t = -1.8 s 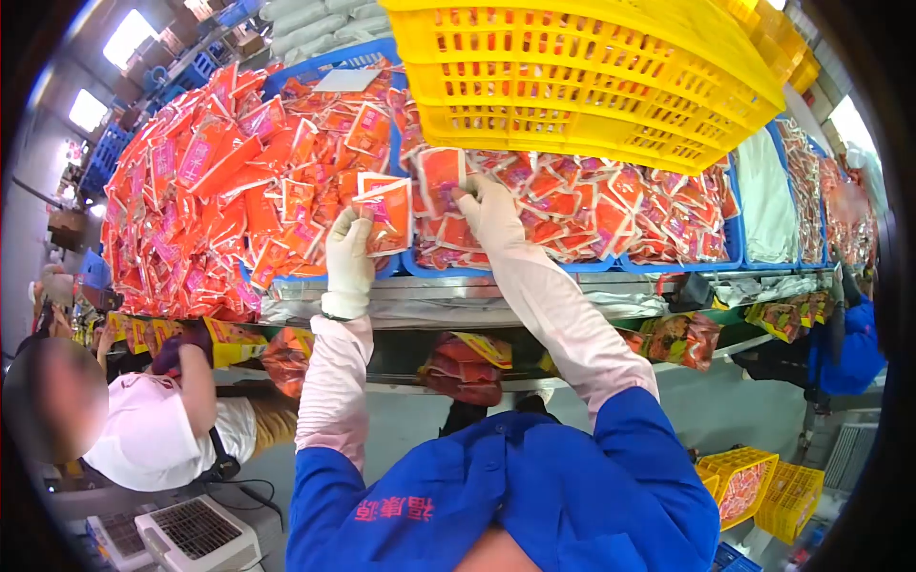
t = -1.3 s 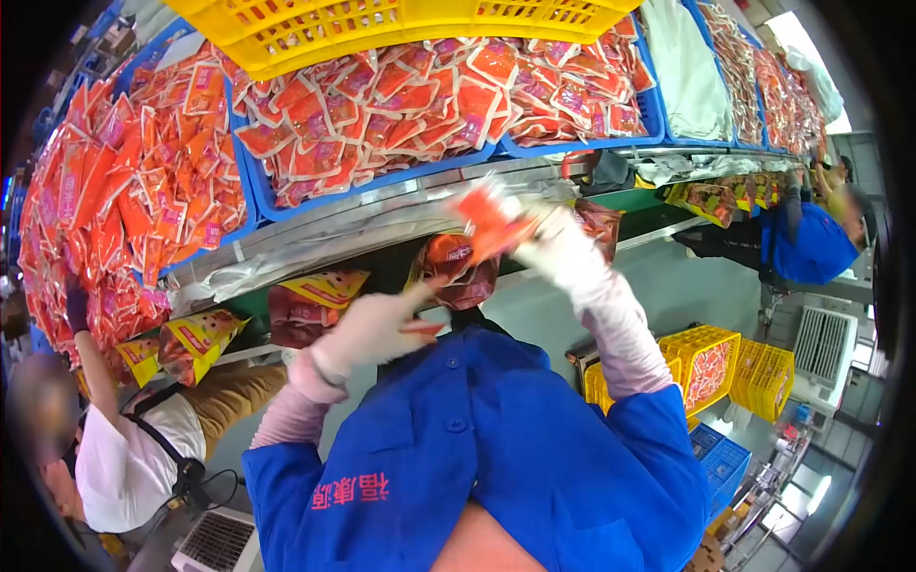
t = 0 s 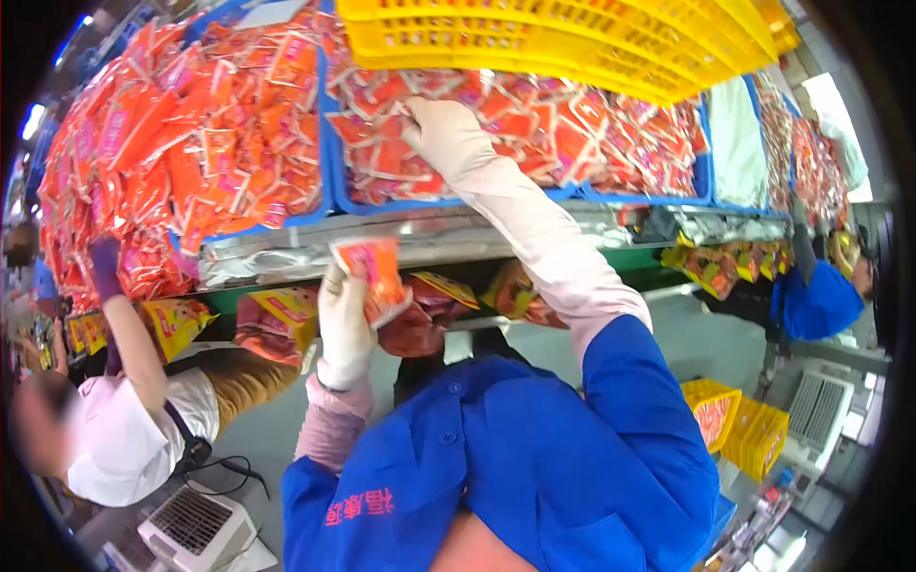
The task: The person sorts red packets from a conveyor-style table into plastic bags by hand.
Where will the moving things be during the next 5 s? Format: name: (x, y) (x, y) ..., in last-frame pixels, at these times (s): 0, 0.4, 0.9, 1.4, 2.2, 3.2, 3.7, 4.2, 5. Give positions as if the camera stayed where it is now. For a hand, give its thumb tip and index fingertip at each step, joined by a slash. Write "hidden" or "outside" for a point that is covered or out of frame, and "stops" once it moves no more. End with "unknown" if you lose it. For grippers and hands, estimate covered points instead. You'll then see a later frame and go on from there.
orange sauce packets: (372, 279) (525, 276) hidden hidden hidden hidden hidden hidden hidden
red packet with white edges: (392, 126) (560, 285) hidden hidden hidden hidden hidden hidden hidden
red packet with white edges: hidden hidden hidden hidden hidden hidden (435, 114) (664, 251) hidden
yellow and clear plastic bag: (522, 296) (539, 310) (459, 284) (414, 309) hidden hidden hidden hidden hidden
yellow and clear plastic bag: hidden hidden hidden hidden hidden (534, 297) (534, 297) (620, 291) (406, 301)
left hand: (360, 261)/(375, 247) (513, 332)/(527, 303) (440, 325)/(442, 325) (386, 323)/(388, 320) (595, 309)/(613, 272) (418, 219)/(420, 209) (281, 184)/(282, 185) (618, 301)/(620, 290) (343, 193)/(333, 185)
right hand: (405, 134)/(411, 123) (554, 288)/(546, 271) (449, 316)/(457, 311) (419, 282)/(419, 279) (624, 284)/(627, 242) (508, 233)/(506, 230) (449, 145)/(450, 133) (660, 283)/(654, 262) (478, 193)/(470, 177)

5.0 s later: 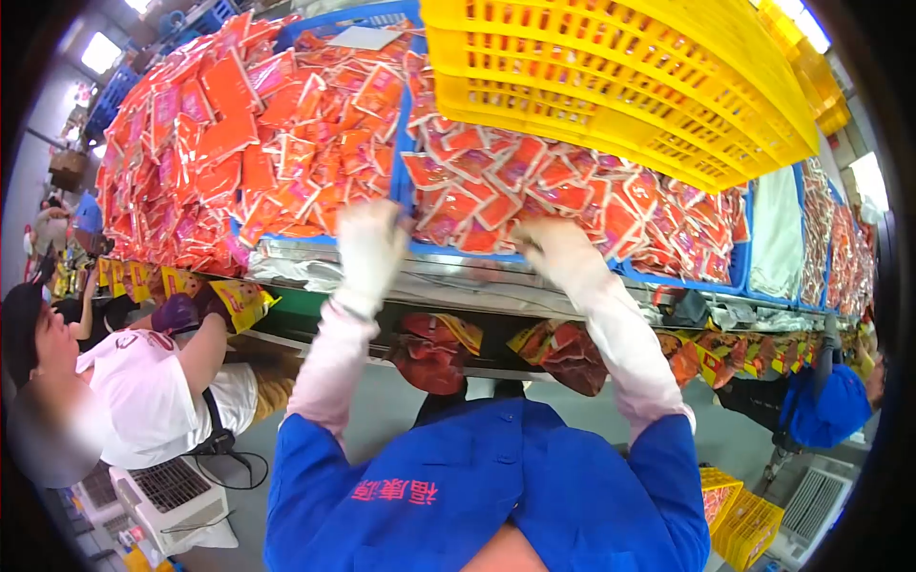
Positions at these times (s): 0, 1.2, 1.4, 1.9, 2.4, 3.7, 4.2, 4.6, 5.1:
red packet with white edges: hidden hidden hidden (472, 233) (478, 199) hidden hidden hidden hidden
red packet with white edges: hidden hidden hidden hidden hidden (458, 235) (536, 204) (563, 350) hidden
yellow and clear plastic bag: (561, 353) (611, 364) (597, 341) (403, 336) (403, 336) hidden hidden hidden hidden
yellow and clear plastic bag: hidden hidden hidden hidden hidden hidden (570, 349) (558, 366) (513, 335)
left hand: (408, 230)/(400, 221) (573, 387)/(576, 375) (569, 381)/(565, 380) (389, 217)/(387, 207) (364, 197)/(354, 198) (373, 198)/(366, 186) (380, 211)/(382, 211) (538, 367)/(557, 350) (502, 379)/(504, 377)
right hand: (527, 256)/(523, 240) (628, 386)/(624, 379) (577, 385)/(582, 380) (501, 262)/(490, 243) (496, 228)/(495, 218) (485, 244)/(477, 233) (556, 232)/(555, 225) (579, 364)/(578, 354) (493, 352)/(498, 349)

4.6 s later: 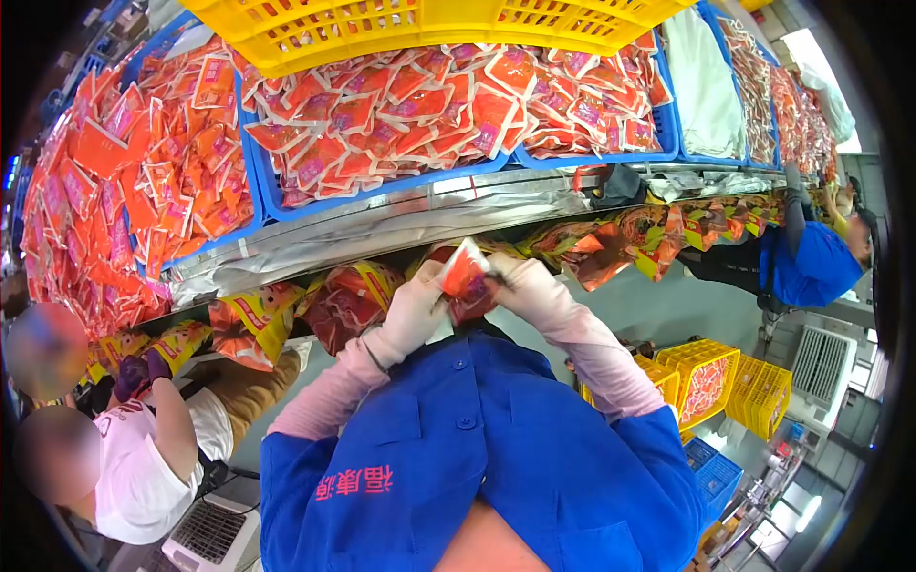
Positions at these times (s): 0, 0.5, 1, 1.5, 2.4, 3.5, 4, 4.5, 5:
yellow and clear plastic bag: (465, 290) (411, 270) (361, 290) (326, 313) (326, 313) hidden hidden hidden hidden
yellow and clear plastic bag: hidden hidden hidden (436, 284) (394, 312) (301, 314) (301, 314) hidden hidden
yellow and clear plastic bag: hidden hidden hidden hidden hidden (357, 303) (294, 299) (241, 335) (241, 335)
yellow and clear plastic bag: hidden hidden hidden hidden hidden hidden hidden (424, 282) (373, 297)
left hand: (445, 298)/(459, 273) (406, 324)/(407, 321) (343, 316)/(338, 318) (206, 202)/(209, 190) (323, 285)/(320, 283) (392, 322)/(389, 308) (329, 327)/(325, 326) (203, 215)/(205, 216) (363, 332)/(363, 320)
right hand: (487, 282)/(483, 271) (404, 292)/(411, 287) (372, 313)/(379, 310) (358, 118)/(362, 106) (365, 290)/(367, 288) (408, 309)/(392, 295) (358, 317)/(361, 312) (369, 127)/(366, 116) (399, 313)/(401, 310)

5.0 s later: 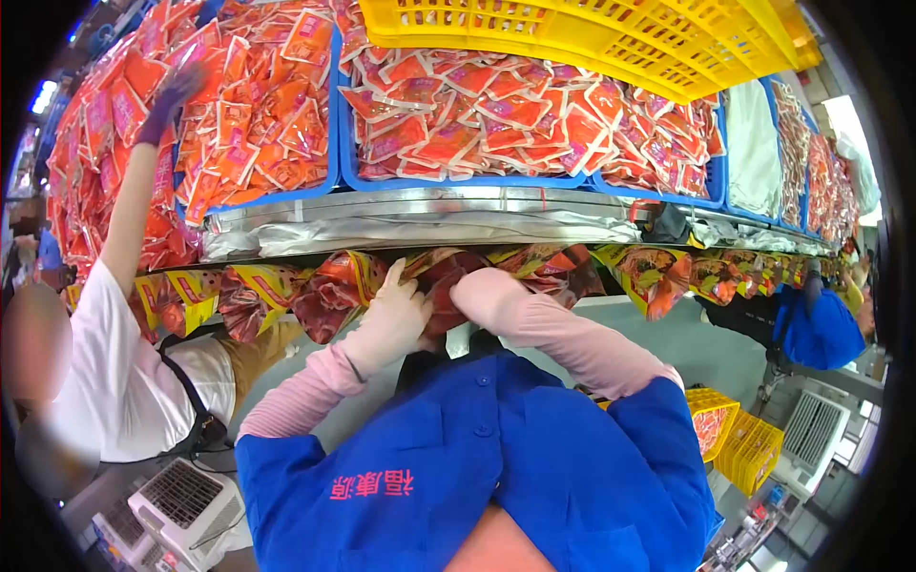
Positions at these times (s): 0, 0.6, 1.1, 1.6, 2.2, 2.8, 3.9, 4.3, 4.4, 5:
red packet with white edges: hidden (436, 118) (447, 278) hidden hidden hidden hidden hidden hidden hidden
red packet with white edges: hidden hidden hidden hidden (381, 124) (416, 242) hidden hidden hidden hidden
red packet with white edges: hidden hidden hidden hidden hidden hidden (451, 123) (473, 251) (451, 283) hidden
yellow and clear plastic bag: (444, 283) (338, 285) (338, 285) (338, 285) hidden hidden hidden hidden hidden hidden
yellow and clear plastic bag: hidden (484, 279) (445, 292) (414, 274) (328, 291) (328, 291) hidden hidden hidden hidden
yellow and clear plastic bag: hidden hidden hidden hidden (479, 288) (453, 293) (332, 303) stops
yellow and clear plastic bag: hidden hidden hidden hidden hidden hidden (478, 293) (466, 309) (453, 317) (375, 296)
left hand: (426, 316)/(428, 305) (311, 137)/(304, 128) (432, 313)/(438, 303) (392, 315)/(389, 315) (301, 166)/(300, 164) (432, 312)/(426, 295) (288, 158)/(291, 149) (460, 337)/(454, 319) (441, 346)/(436, 324) (328, 258)/(330, 250)
right hand: (461, 305)/(461, 303) (448, 142)/(447, 128) (460, 279)/(444, 266) (407, 298)/(409, 296) (407, 150)/(408, 138) (438, 247)/(437, 240) (458, 125)/(462, 114) (496, 227)/(482, 215) (473, 265)/(462, 253) (367, 295)/(384, 296)

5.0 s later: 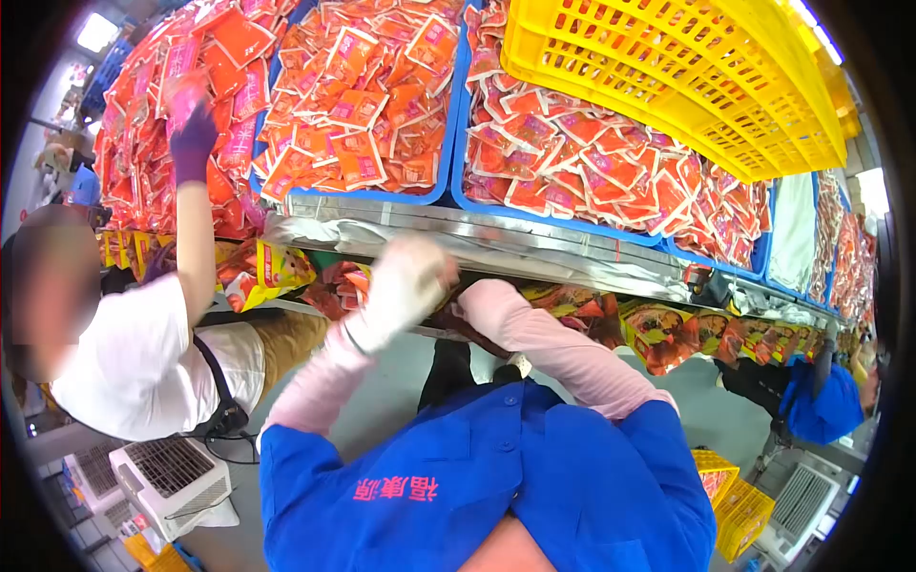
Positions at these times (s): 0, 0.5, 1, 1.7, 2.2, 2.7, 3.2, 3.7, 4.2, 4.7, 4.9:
red packet with white edges: hidden hidden hidden (557, 185) (526, 333) hidden hidden hidden hidden hidden hidden
red packet with white edges: hidden hidden hidden hidden hidden hidden (526, 132) (615, 233) hidden hidden hidden
orange sauce packet: hidden hidden hidden hidden hidden hidden (393, 173) (444, 246) hidden hidden hidden
yellow and clear plastic bag: hidden (555, 319) (506, 301) (447, 299) (447, 299) (447, 299) hidden hidden hidden hidden hidden
yellow and clear plastic bag: hidden hidden hidden (552, 324) (519, 319) (477, 297) (431, 303) (431, 303) (431, 303) hidden hidden
yellow and clear plastic bag: hidden hidden hidden hidden hidden hidden (528, 311) (528, 311) (475, 294) (422, 294) (422, 294)
left hand: (439, 269)/(443, 261) (431, 236)/(445, 229) (480, 345)/(478, 348) (368, 160)/(359, 156) (501, 349)/(503, 332) (407, 315)/(389, 308) (389, 188)/(380, 175) (431, 251)/(441, 241) (445, 332)/(447, 331) (376, 144)/(366, 141) (382, 154)/(384, 147)
right hand: (456, 312)/(469, 316) (615, 276)/(617, 279) (486, 342)/(488, 337) (554, 194)/(565, 186) (545, 337)/(542, 328) (476, 330)/(476, 325) (505, 163)/(510, 149) (601, 254)/(590, 233) (445, 326)/(450, 319) (518, 195)/(531, 188) (525, 196)/(533, 188)

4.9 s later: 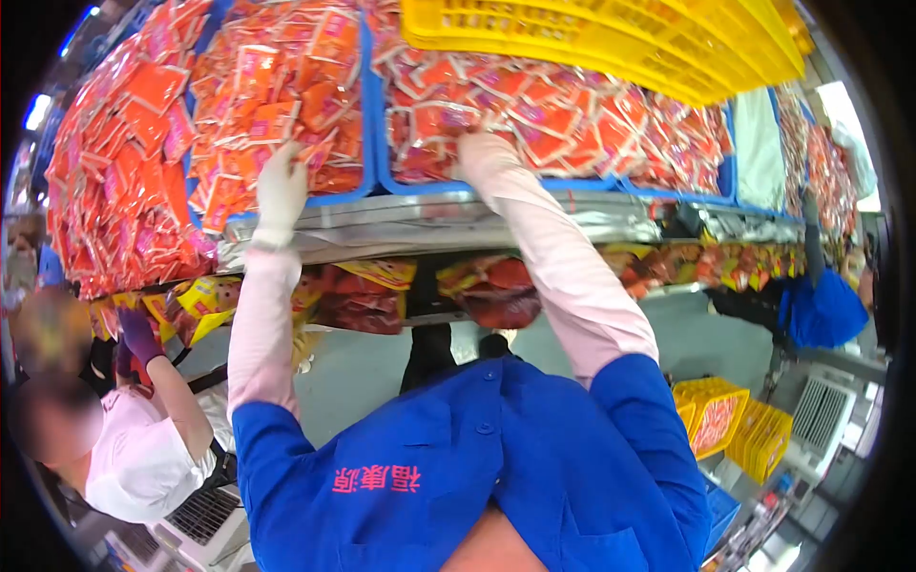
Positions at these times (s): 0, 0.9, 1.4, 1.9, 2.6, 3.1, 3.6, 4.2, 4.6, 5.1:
red packet with white edges: hidden hidden (429, 121) (460, 290) hidden hidden hidden hidden hidden hidden
yellow and clear plastic bag: (491, 290) (392, 305) (358, 302) (358, 302) (358, 302) hidden hidden hidden hidden hidden
yellow and clear plastic bag: hidden hidden (491, 290) (480, 310) (436, 279) (387, 289) (290, 304) (290, 304) (290, 304) hidden
yellow and clear plastic bag: hidden hidden hidden hidden hidden (428, 255) (428, 255) (417, 274) (384, 290) (356, 295)
left hand: (301, 161)/(302, 154) (374, 276)/(371, 272) (331, 174)/(334, 164) (449, 324)/(451, 305) (389, 309)/(387, 311) (337, 289)/(337, 283) (276, 162)/(278, 151) (390, 323)/(389, 322) (355, 328)/(352, 319) (293, 138)/(272, 123)
right hand: (458, 167)/(465, 156) (412, 284)/(410, 283) (436, 143)/(446, 120) (483, 297)/(474, 286) (398, 288)/(397, 280) (374, 311)/(377, 306) (446, 136)/(445, 132) (407, 298)/(411, 297) (427, 272)/(429, 263) (466, 132)/(473, 114)

